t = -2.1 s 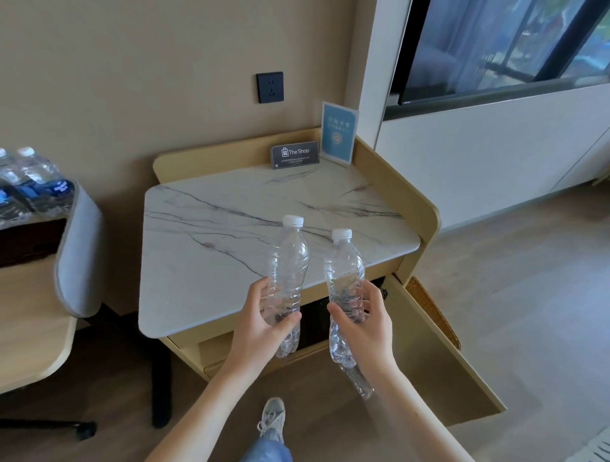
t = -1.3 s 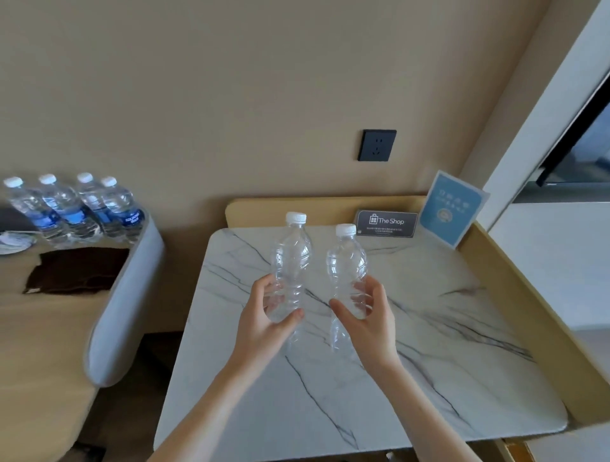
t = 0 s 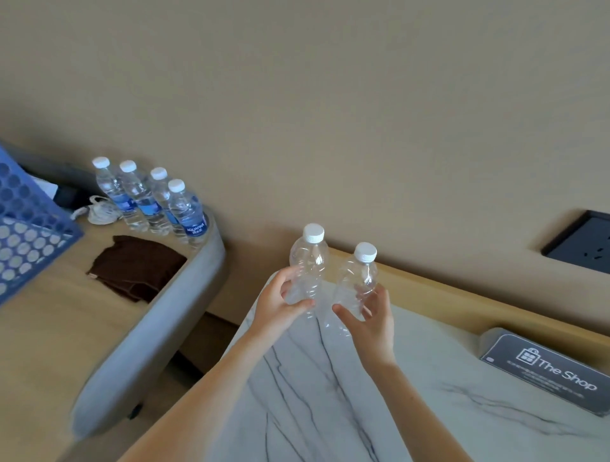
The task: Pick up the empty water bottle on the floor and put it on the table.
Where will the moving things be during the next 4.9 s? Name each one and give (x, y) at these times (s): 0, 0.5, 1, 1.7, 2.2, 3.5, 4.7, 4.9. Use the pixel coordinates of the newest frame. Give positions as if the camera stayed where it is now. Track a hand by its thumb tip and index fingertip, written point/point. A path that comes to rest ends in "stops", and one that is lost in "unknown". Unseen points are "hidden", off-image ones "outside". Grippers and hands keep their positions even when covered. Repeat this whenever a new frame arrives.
clear empty plastic bottle with white cap: (307, 273) (306, 264) (311, 260) stops
clear empty plastic bottle with white cap: (355, 288) (345, 274) (349, 267) (344, 268) stops
left hand: (317, 303)/(305, 271) (314, 291)/(304, 263) (317, 284)/(305, 261) (307, 357)/(306, 330) outside unknown
right hand: (334, 308)/(356, 290) (326, 294)/(345, 279) (325, 292)/(346, 274) (373, 371)/(390, 346) outside unknown

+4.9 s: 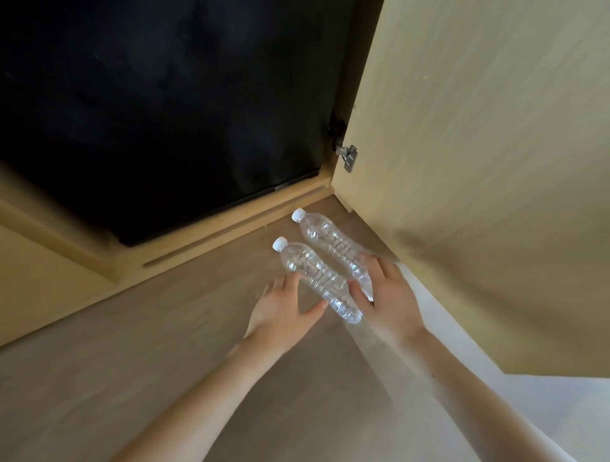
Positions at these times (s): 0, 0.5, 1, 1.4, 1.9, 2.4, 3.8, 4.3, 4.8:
clear empty plastic bottle with white cap: (318, 279) (326, 275) (311, 279) (289, 285) hidden hidden hidden hidden hidden
clear empty plastic bottle with white cap: (336, 248) (334, 244) (337, 256) (365, 235) hidden hidden hidden hidden hidden
left hand: (323, 300)/(303, 276) (332, 272)/(309, 289) (326, 284)/(303, 279) (329, 332)/(271, 282) unknown
right hand: (351, 283)/(358, 259) (342, 261)/(352, 238) (340, 281)/(355, 259) (379, 317)/(392, 246) unknown

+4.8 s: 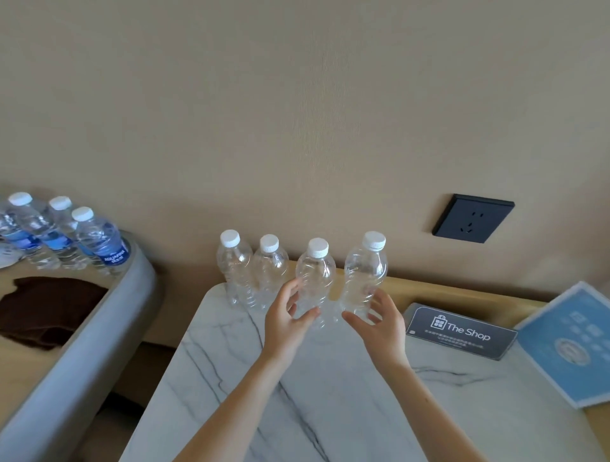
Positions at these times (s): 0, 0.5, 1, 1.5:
clear empty plastic bottle with white cap: (362, 278) (356, 282) (353, 284) (353, 287)

